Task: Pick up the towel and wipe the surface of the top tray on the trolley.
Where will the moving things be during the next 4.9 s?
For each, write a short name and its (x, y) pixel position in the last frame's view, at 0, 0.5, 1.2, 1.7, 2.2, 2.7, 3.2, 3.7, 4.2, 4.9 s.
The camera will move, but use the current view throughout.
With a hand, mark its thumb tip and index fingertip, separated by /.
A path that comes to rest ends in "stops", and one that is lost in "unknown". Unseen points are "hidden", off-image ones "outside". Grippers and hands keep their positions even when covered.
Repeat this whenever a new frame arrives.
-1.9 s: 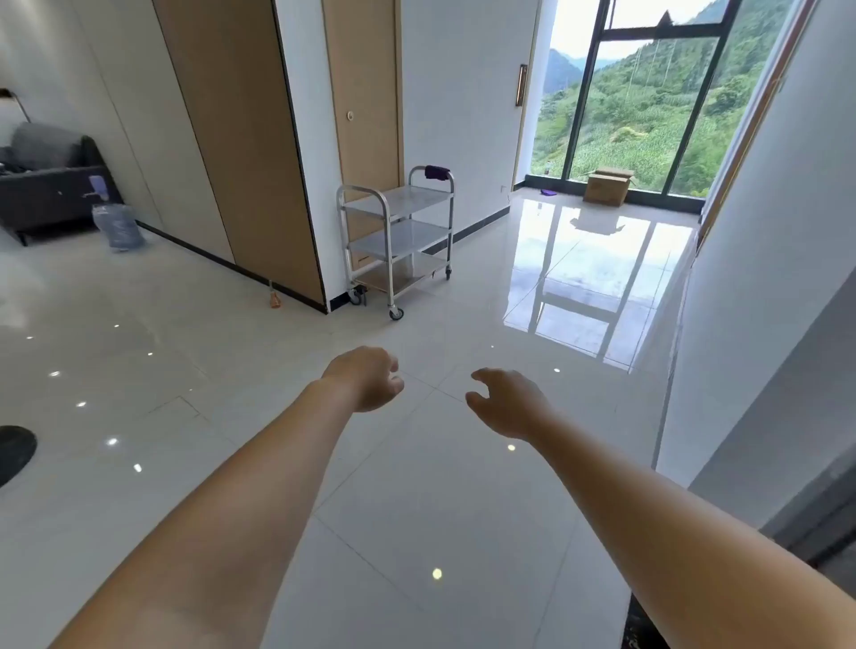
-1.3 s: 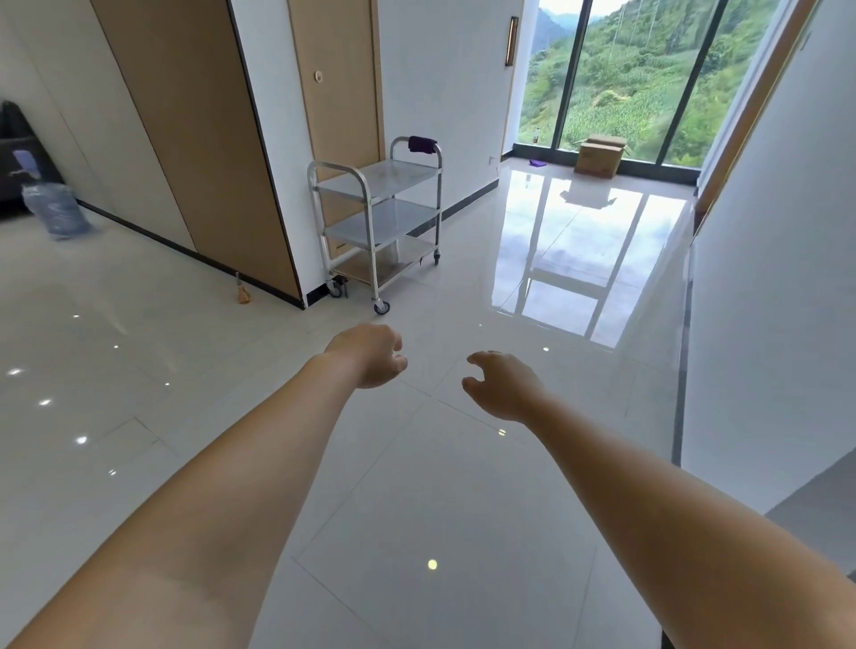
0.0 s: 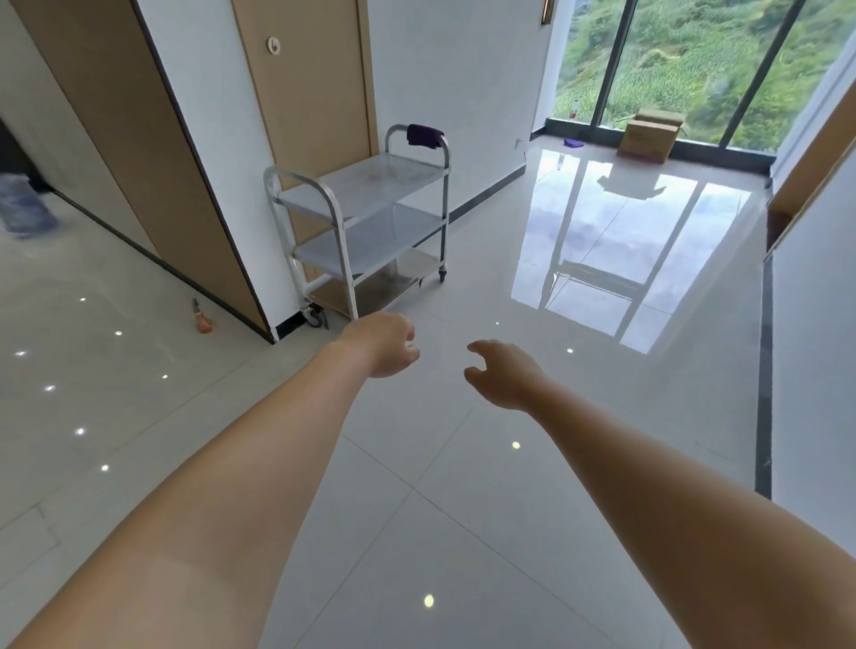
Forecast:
left hand: (416, 341)/(411, 332) (420, 271)/(417, 269) (417, 193)/(414, 199) (451, 167)/(446, 173) (455, 148)/(452, 153) (440, 131)/(438, 134) (435, 133)/(433, 131) (436, 143)/(426, 141) (431, 140)/(419, 137) (422, 135)/(419, 137)
right hand: (468, 363)/(470, 338) (461, 287)/(462, 273) (449, 201)/(449, 194) (477, 171)/(474, 169) (475, 151)/(471, 149) (454, 132)/(451, 128) (448, 135)/(442, 125) (435, 142)/(424, 135) (438, 143)/(430, 136) (411, 128)/(414, 132)

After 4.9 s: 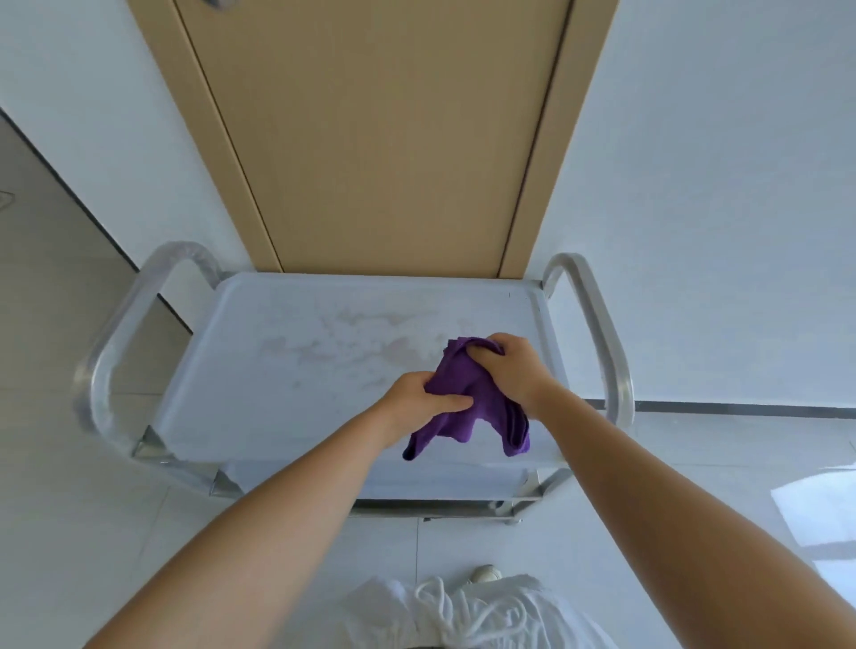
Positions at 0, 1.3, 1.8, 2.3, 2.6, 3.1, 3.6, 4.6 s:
purple towel: (471, 393) (179, 421) (185, 416) (193, 412) (200, 408) (207, 395) (219, 362) (242, 305)
left hand: (472, 398)/(467, 390) (124, 409)/(112, 406) (168, 435)/(161, 414) (168, 424)/(169, 420) (178, 415)/(177, 399) (179, 393)/(181, 391) (195, 367)/(191, 356) (225, 305)/(224, 299)
right hand: (470, 349)/(472, 364) (213, 386)/(215, 386) (206, 448)/(197, 421) (188, 425)/(204, 414) (192, 408)/(222, 400) (202, 404)/(224, 382) (213, 368)/(230, 348) (230, 302)/(249, 287)

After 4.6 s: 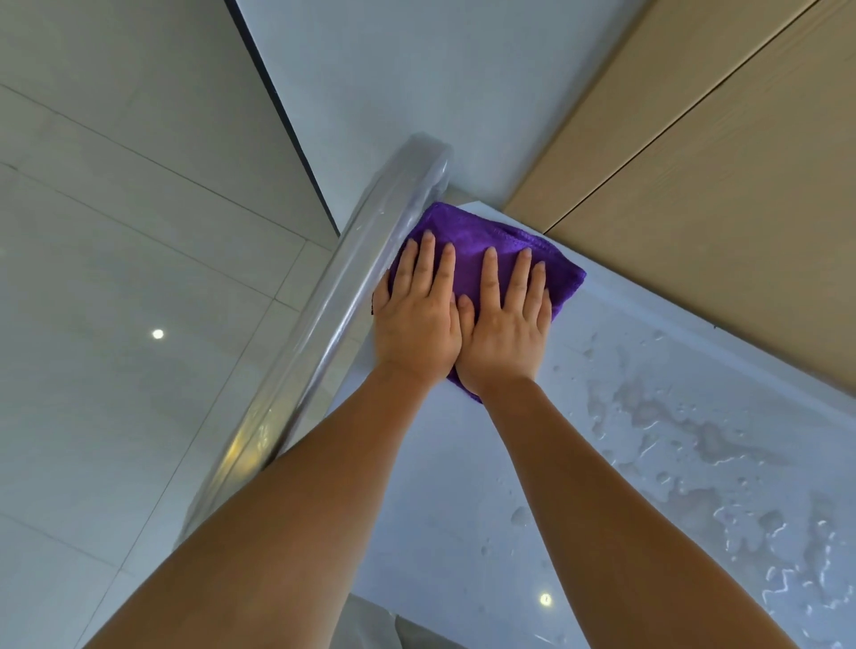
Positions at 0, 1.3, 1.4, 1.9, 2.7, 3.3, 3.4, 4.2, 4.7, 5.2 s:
purple towel: (473, 288) (520, 289) (527, 294) (572, 316) (569, 360) (551, 394) (545, 394) (497, 502) (477, 541) (488, 570)
left hand: (452, 289)/(442, 252) (473, 348)/(445, 295) (475, 349)/(448, 295) (474, 358)/(452, 305) (494, 373)/(489, 312) (466, 435)/(468, 373) (451, 478)/(443, 410) (459, 532)/(422, 429) (451, 510)/(429, 429) (457, 554)/(419, 427)
right hand: (466, 293)/(494, 248) (468, 292)/(466, 230) (478, 295)/(477, 233) (527, 295)/(566, 246) (523, 317)/(597, 296) (500, 355)/(566, 325) (501, 354)/(566, 325) (442, 469)/(494, 417) (417, 520)/(455, 459) (422, 580)/(434, 506)

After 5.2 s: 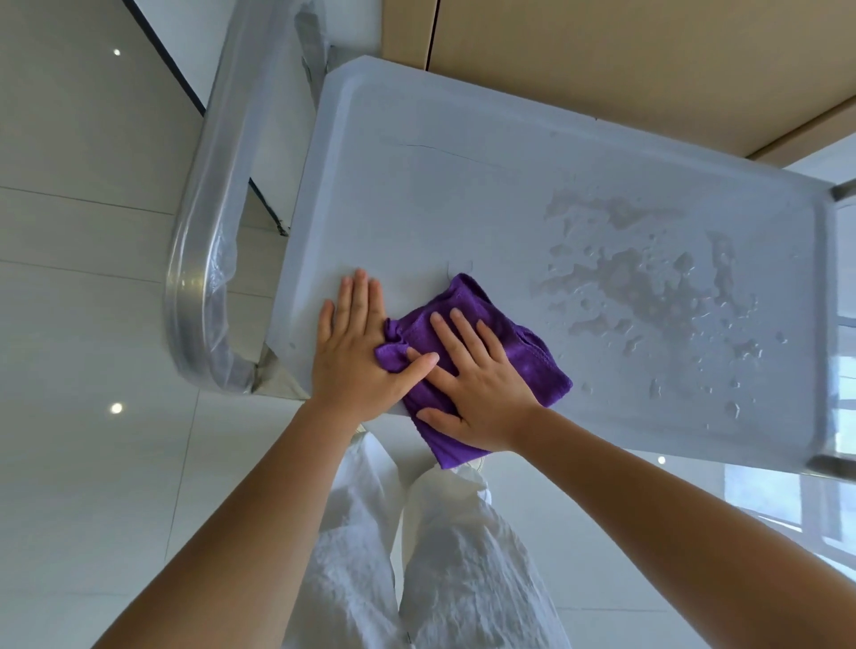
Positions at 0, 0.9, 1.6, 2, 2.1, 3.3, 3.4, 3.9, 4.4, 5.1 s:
purple towel: (471, 371) (527, 385) (545, 386) (552, 373) (552, 368) (575, 248) (577, 241) (581, 203) (583, 175) (585, 180)
left hand: (435, 350)/(370, 270) (419, 332)/(374, 286) (472, 320)/(463, 280) (500, 276)/(489, 250) (499, 276)/(489, 251) (511, 270)/(481, 234) (514, 259)/(482, 222) (521, 216)/(490, 186) (525, 217)/(498, 177) (524, 219)/(491, 191)
right hand: (419, 400)/(409, 339) (501, 408)/(488, 369) (502, 405)/(510, 343) (505, 387)/(520, 323) (505, 380)/(522, 318) (517, 253)/(547, 198) (518, 243)/(549, 188) (522, 200)/(560, 151) (545, 158)/(586, 122) (532, 203)/(515, 157)

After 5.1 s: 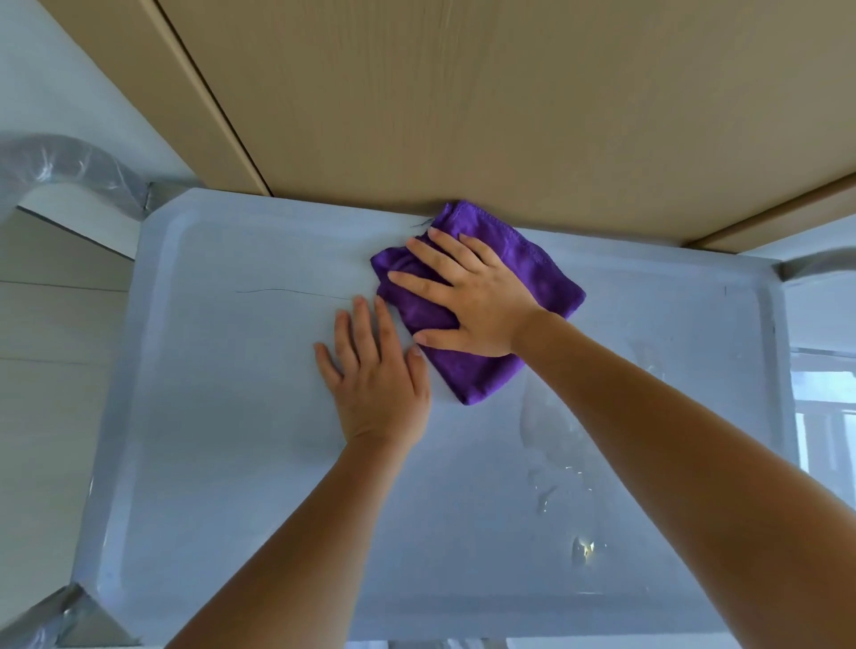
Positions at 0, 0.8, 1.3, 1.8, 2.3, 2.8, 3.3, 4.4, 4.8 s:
purple towel: (477, 297) (531, 298) (544, 308) (545, 314) (558, 323) (565, 361) (561, 421) (552, 471) (550, 515)
left hand: (407, 348)/(373, 310) (457, 376)/(449, 329) (454, 378)/(430, 319) (457, 388)/(457, 330) (468, 397)/(458, 333) (472, 393)/(461, 331) (479, 394)/(463, 333) (492, 542)/(437, 460) (506, 564)/(442, 457)
right hand: (413, 330)/(398, 270) (456, 286)/(484, 222) (491, 258)/(551, 225) (485, 332)/(502, 254) (496, 295)/(557, 248) (506, 324)/(574, 289) (504, 382)/(572, 344) (474, 452)/(527, 389) (469, 527)/(506, 437)

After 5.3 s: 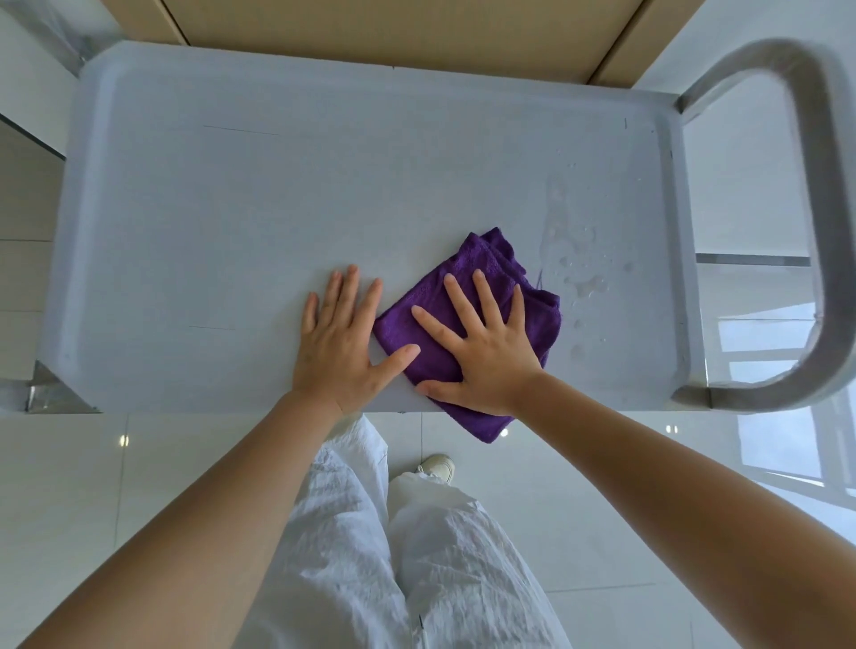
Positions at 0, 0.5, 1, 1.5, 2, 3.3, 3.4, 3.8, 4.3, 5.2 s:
purple towel: (471, 332) (504, 345) (509, 348) (545, 346) (554, 337) (567, 200) (565, 192) (568, 158) (569, 139) (603, 144)
left hand: (415, 342)/(376, 281) (402, 329)/(373, 280) (409, 312)/(372, 274) (455, 316)/(428, 283) (456, 320)/(424, 279) (536, 186)/(488, 143) (538, 190)/(487, 145) (541, 198)/(485, 163) (541, 214)/(490, 165) (529, 217)/(484, 171)
right hand: (416, 377)/(417, 302) (478, 411)/(445, 341) (447, 372)/(473, 328) (488, 391)/(498, 332) (501, 391)/(508, 311) (509, 243)/(522, 177) (506, 235)/(521, 167) (506, 202)/(525, 133) (517, 174)/(537, 108) (549, 157)/(573, 98)

